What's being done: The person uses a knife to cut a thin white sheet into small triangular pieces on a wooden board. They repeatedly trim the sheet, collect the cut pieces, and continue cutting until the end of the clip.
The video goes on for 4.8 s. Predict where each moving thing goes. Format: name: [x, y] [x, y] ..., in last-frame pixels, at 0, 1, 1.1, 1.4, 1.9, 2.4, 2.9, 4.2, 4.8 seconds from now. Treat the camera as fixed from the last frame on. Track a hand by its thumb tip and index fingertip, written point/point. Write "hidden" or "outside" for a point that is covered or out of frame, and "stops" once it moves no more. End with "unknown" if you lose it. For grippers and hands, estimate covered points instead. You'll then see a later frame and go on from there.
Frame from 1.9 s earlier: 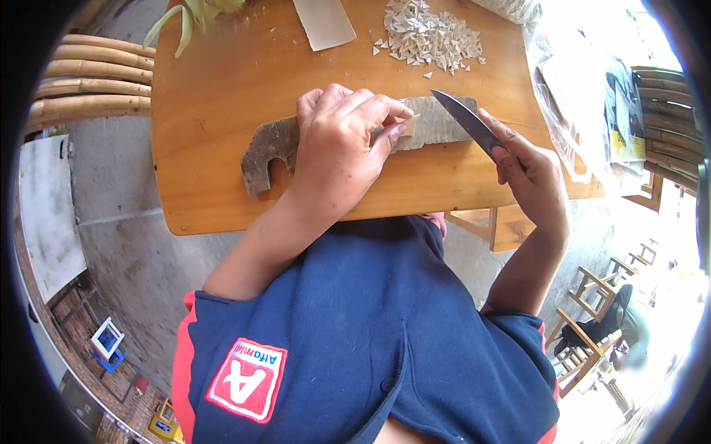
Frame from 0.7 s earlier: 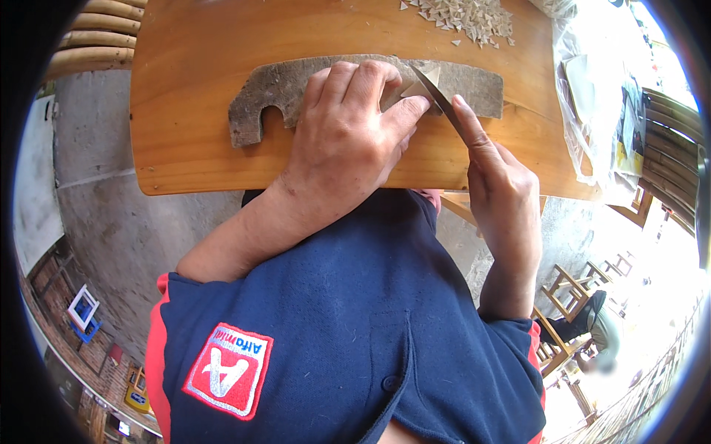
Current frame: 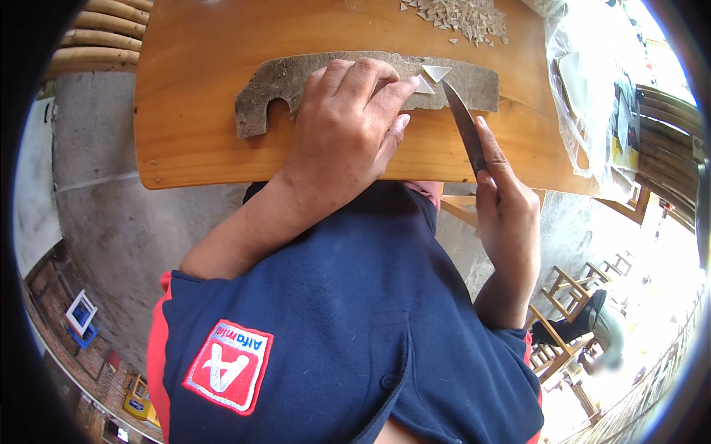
dark-bladed knife: [469, 133] [449, 126] [449, 127] [454, 124] [447, 128] [434, 98] [440, 102] [455, 113] [441, 109]
small thin white sheet: [421, 87] [435, 92] [436, 93] [444, 95] [420, 84] [409, 88] [415, 90] [417, 85] [411, 87]
left hand: [398, 119]/[420, 85] [419, 136]/[432, 96] [420, 136]/[432, 96] [427, 138]/[446, 99] [398, 122]/[417, 89] [391, 124]/[412, 95] [395, 125]/[416, 98] [394, 120]/[416, 90] [392, 120]/[409, 96]
right hand: [485, 178]/[479, 120] [450, 193]/[468, 119] [451, 194]/[469, 119] [450, 193]/[472, 119] [449, 184]/[460, 120] [478, 143]/[446, 94] [481, 148]/[451, 97] [483, 163]/[460, 105] [479, 160]/[449, 106]

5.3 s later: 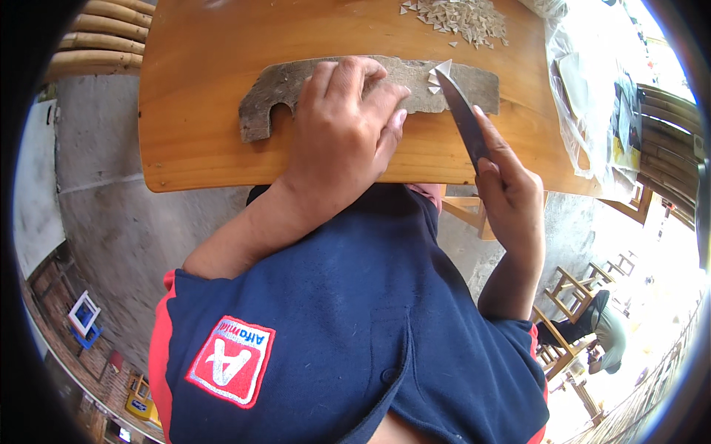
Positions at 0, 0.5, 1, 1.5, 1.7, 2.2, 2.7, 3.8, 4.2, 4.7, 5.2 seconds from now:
dark-bladed knife: [469, 127] [466, 134] [471, 129] [459, 133] [459, 131] [450, 132] [450, 129] [461, 140] [464, 136] stops
left hand: [390, 113]/[403, 89] [423, 86]/[423, 72] [406, 75]/[409, 60] [415, 78]/[416, 63] [406, 83]/[407, 68] [398, 107]/[410, 91] [395, 112]/[409, 93] [391, 114]/[411, 89] [392, 110]/[409, 85] [400, 100]/[413, 70] [414, 81]/[418, 72]
right hand: [483, 167]/[475, 113] [476, 166]/[474, 122] [482, 167]/[482, 119] [474, 166]/[468, 124] [476, 166]/[470, 124] [471, 177]/[460, 125] [480, 177]/[462, 125] [486, 180]/[472, 134] [488, 179]/[474, 134] [488, 179]/[477, 137] [483, 174]/[476, 132]

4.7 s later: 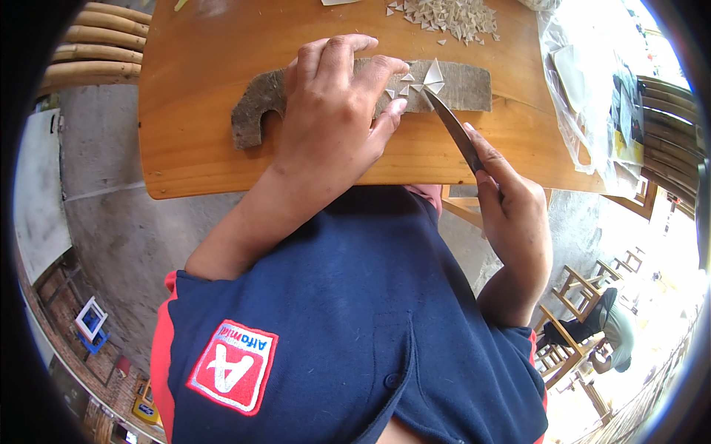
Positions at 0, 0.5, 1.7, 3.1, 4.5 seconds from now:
left hand: [390, 102]/[401, 70] [404, 82]/[408, 72] [408, 99]/[423, 83] [401, 125]/[420, 102] [401, 127]/[413, 103]

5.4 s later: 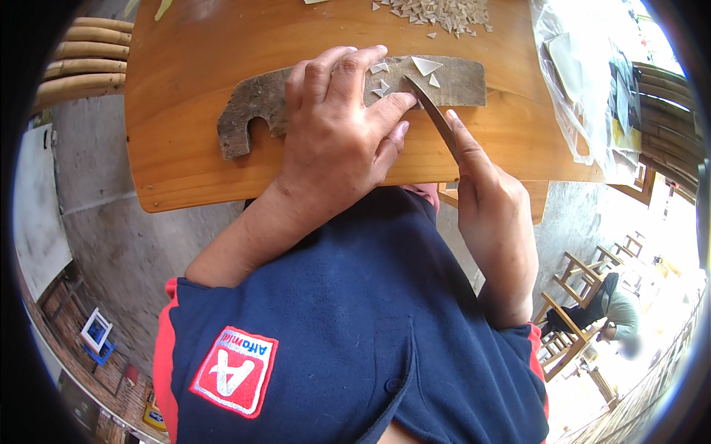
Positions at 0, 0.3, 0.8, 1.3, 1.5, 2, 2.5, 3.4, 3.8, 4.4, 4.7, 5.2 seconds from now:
dark-bladed knife: [442, 125] [462, 149] [485, 150] [466, 131] [452, 141] [458, 137] [449, 139] [443, 136] [447, 145] [389, 139] [460, 132] [462, 130]
left hand: [390, 124]/[405, 99] [394, 127]/[411, 97] [389, 121]/[397, 77] [417, 122]/[417, 82] [412, 122]/[415, 82] [417, 131]/[426, 93] [412, 136]/[428, 95] [414, 137]/[428, 96] [413, 138]/[428, 95] [371, 96]/[385, 55] [405, 83]/[415, 45] [415, 94]/[416, 71]
right hand: [469, 175]/[450, 117] [483, 192]/[472, 143] [492, 189]/[489, 148] [484, 168]/[475, 125] [477, 182]/[466, 134] [466, 183]/[470, 125] [454, 188]/[460, 128] [430, 198]/[466, 128] [446, 196]/[463, 136] [409, 203]/[410, 133] [458, 180]/[469, 125] [462, 175]/[469, 128]

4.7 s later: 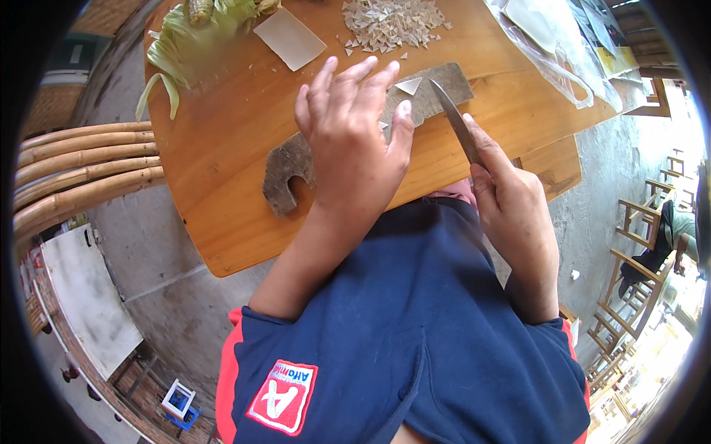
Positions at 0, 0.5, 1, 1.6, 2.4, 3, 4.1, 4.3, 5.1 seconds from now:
dark-bladed knife: [461, 129] [464, 126] [461, 117] [452, 117] [438, 118] [452, 122] [437, 127] [432, 120] [447, 111]
larger white triangular piece: [409, 85] [416, 89] [416, 89] [417, 97] [418, 93] [415, 101] stops
left hand: [398, 108]/[392, 73] [413, 111]/[405, 92] [416, 112]/[408, 87] [416, 129]/[413, 106] [417, 134]/[411, 110] [418, 136]/[413, 110] [424, 144]/[415, 118] [422, 145]/[415, 117] [409, 144]/[412, 117]
right hand: [476, 171]/[465, 121] [480, 165]/[469, 122] [490, 150]/[467, 113] [478, 154]/[454, 97] [462, 179]/[447, 104] [474, 172]/[457, 111] [464, 186]/[450, 114] [457, 184]/[441, 114] [490, 140]/[451, 105]

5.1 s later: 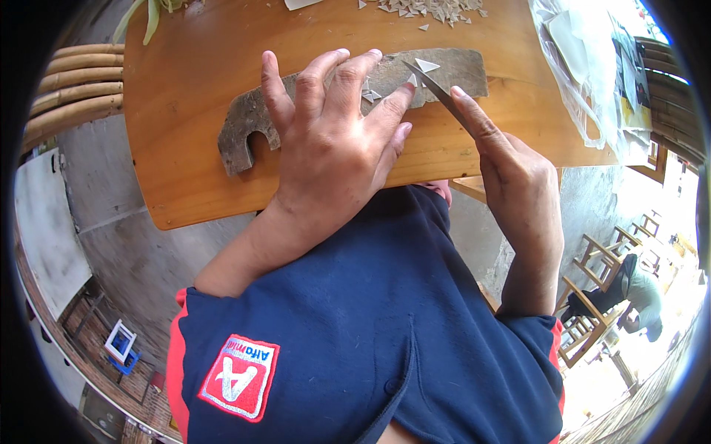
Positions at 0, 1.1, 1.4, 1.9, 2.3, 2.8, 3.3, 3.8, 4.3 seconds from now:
dark-bladed knife: [447, 100] [437, 100] [459, 127] [460, 123] [462, 104] [463, 88] [464, 78] [488, 98] [480, 104]
left hand: [392, 124]/[405, 95] [390, 121]/[401, 92] [390, 120]/[401, 90] [392, 123]/[404, 89] [395, 128]/[411, 99] [386, 126]/[407, 99] [386, 124]/[410, 99] [382, 115]/[397, 84] [382, 96]/[391, 63]
right hand: [485, 146]/[454, 95] [485, 156]/[444, 99] [498, 169]/[472, 115] [497, 166]/[470, 114] [511, 142]/[473, 98] [525, 107]/[469, 80] [531, 84]/[468, 68] [528, 121]/[489, 85] [516, 145]/[486, 94]

